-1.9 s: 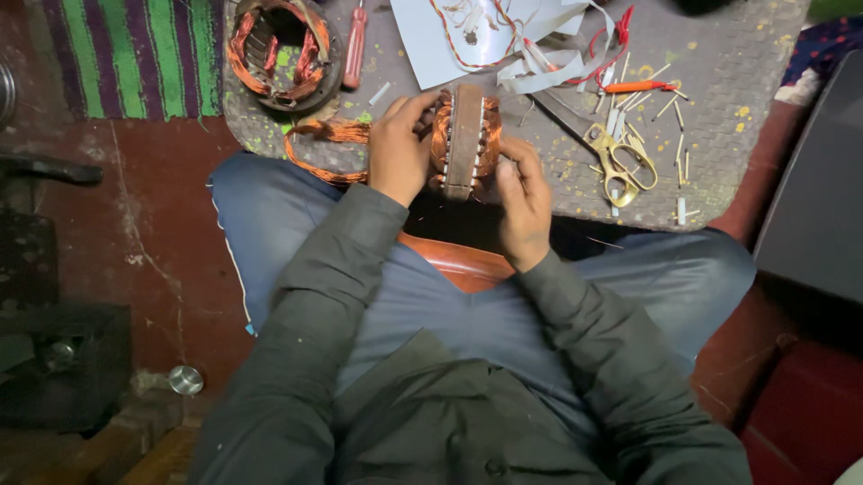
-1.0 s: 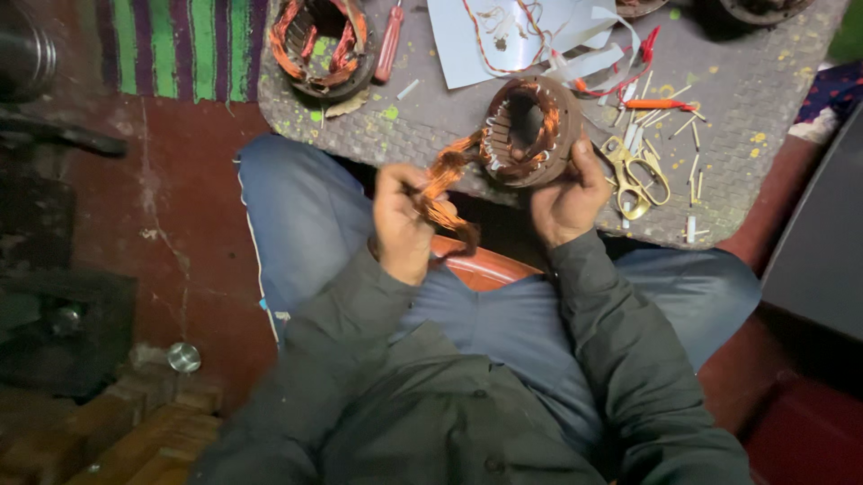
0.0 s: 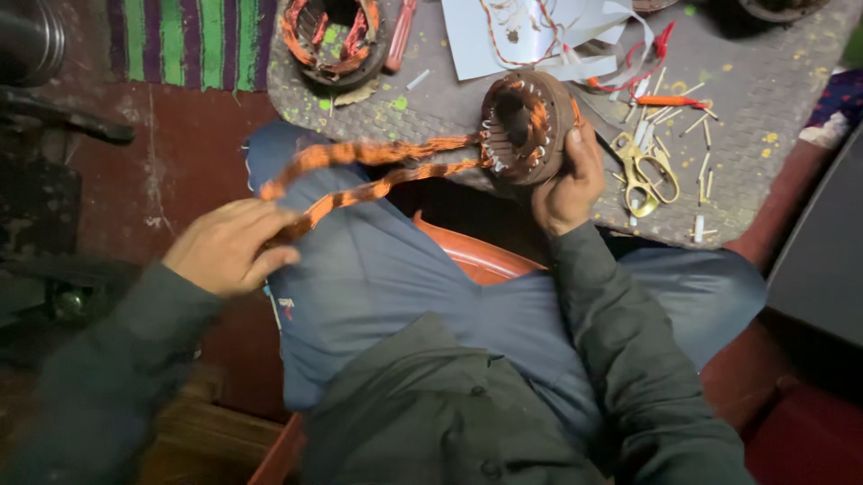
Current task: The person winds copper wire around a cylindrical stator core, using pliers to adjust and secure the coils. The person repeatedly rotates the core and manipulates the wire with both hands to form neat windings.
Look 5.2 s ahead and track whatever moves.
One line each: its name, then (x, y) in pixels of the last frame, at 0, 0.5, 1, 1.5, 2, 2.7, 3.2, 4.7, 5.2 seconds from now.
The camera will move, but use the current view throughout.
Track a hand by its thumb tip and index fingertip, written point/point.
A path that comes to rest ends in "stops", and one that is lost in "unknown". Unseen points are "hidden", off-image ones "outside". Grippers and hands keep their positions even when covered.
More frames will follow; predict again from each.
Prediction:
loose loop of bundled copper wire: (344, 182) (364, 211) (453, 189) (445, 192) (442, 196) (381, 199) (353, 175) (404, 208) (484, 214)
left hand: (299, 257)/(298, 219) (490, 171)/(508, 157) (482, 167)/(491, 152) (482, 166)/(488, 151) (442, 202)/(450, 186) (419, 286)/(429, 255) (396, 295)/(418, 252) (441, 283)/(453, 252) (480, 222)/(496, 222)
right hand: (577, 133)/(562, 102) (572, 136)/(555, 99) (581, 131)/(559, 97) (583, 132)/(557, 97) (580, 131)/(556, 96) (578, 128)/(558, 97) (590, 123)/(554, 123) (464, 260)/(480, 243) (478, 253)/(480, 244)

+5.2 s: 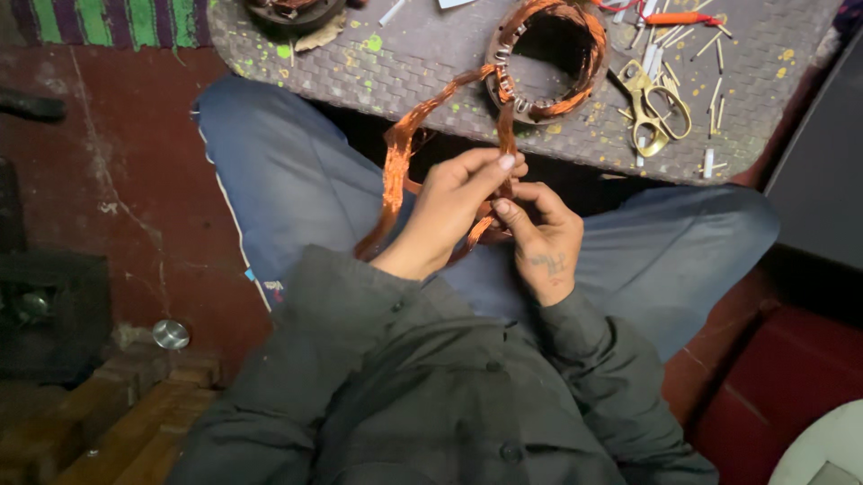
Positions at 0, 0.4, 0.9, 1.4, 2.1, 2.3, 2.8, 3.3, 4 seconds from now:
loose loop of bundled copper wire: (504, 155) (520, 151) (523, 149) (523, 149) (524, 148) (525, 146) (525, 148) (526, 162) (530, 160)
left hand: (503, 165)/(518, 164) (514, 149)/(531, 155) (518, 155)/(536, 159) (517, 154)/(534, 159) (523, 156)/(535, 159) (529, 162)/(534, 166) (527, 163)/(531, 167) (520, 159)/(530, 164) (530, 168)/(528, 175)
right hand: (500, 202)/(500, 191) (518, 193)/(519, 186) (518, 183)/(539, 170) (529, 184)/(541, 185) (518, 200)/(547, 180) (523, 183)/(539, 171) (543, 182)/(551, 187) (532, 248)/(536, 249) (554, 182)/(548, 186)

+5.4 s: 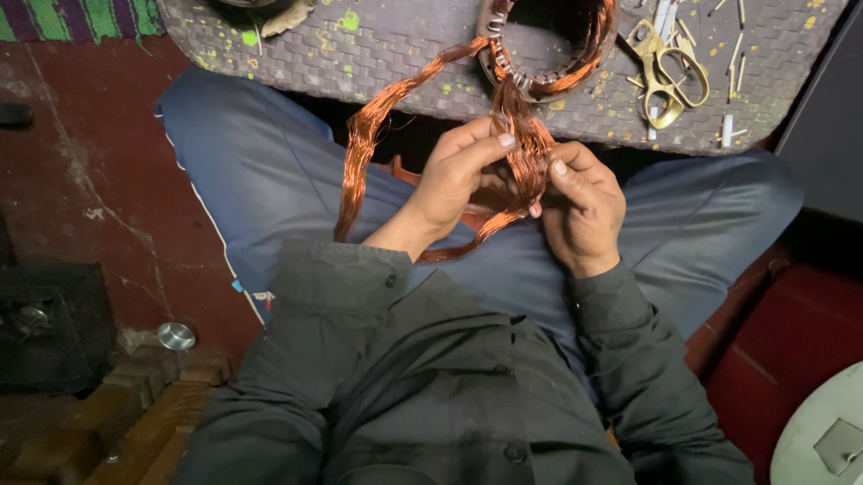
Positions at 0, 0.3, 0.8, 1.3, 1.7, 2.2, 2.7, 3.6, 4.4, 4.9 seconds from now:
left hand: (504, 138)/(528, 139) (498, 138)/(521, 132) (502, 143)/(525, 137) (499, 134)/(515, 137) (494, 136)/(512, 150) (501, 202)/(525, 205) (522, 208)/(526, 193) (511, 156)/(517, 150) (498, 158)/(516, 148) (510, 164)/(522, 146)
right hand: (563, 161)/(545, 161) (569, 155)/(552, 158) (573, 162)/(549, 162) (564, 204)/(579, 177) (552, 211)/(547, 203) (558, 220)/(555, 237) (463, 335)/(477, 304) (546, 164)/(536, 155) (562, 158)/(550, 152) (555, 160)/(542, 151)

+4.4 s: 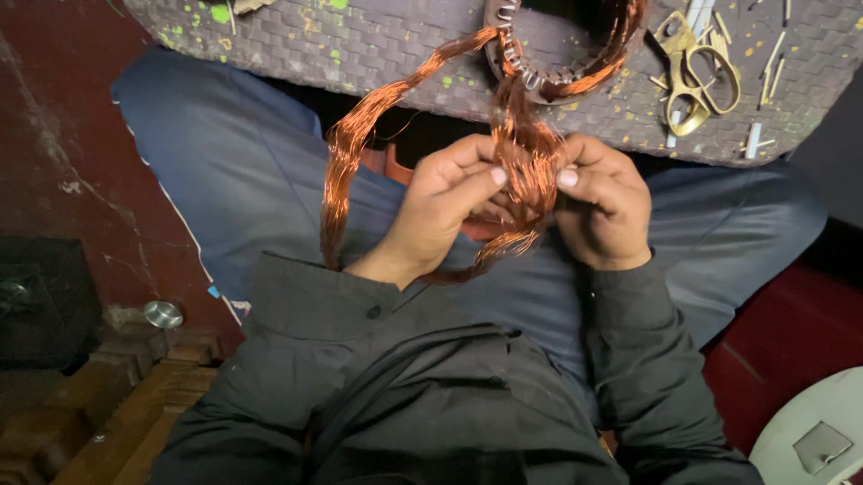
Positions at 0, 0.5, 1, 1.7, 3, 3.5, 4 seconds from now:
left hand: (498, 171)/(519, 161) (510, 181)/(526, 160) (509, 190)/(516, 167) (511, 180)/(517, 167) (514, 169)/(523, 158) (498, 149)/(516, 155) (518, 173)/(517, 164)
right hand: (570, 175)/(557, 166) (562, 177)/(549, 165) (543, 181)/(532, 170) (547, 175)/(533, 177) (542, 175)/(544, 167) (569, 149)/(549, 163) (545, 169)/(531, 165)

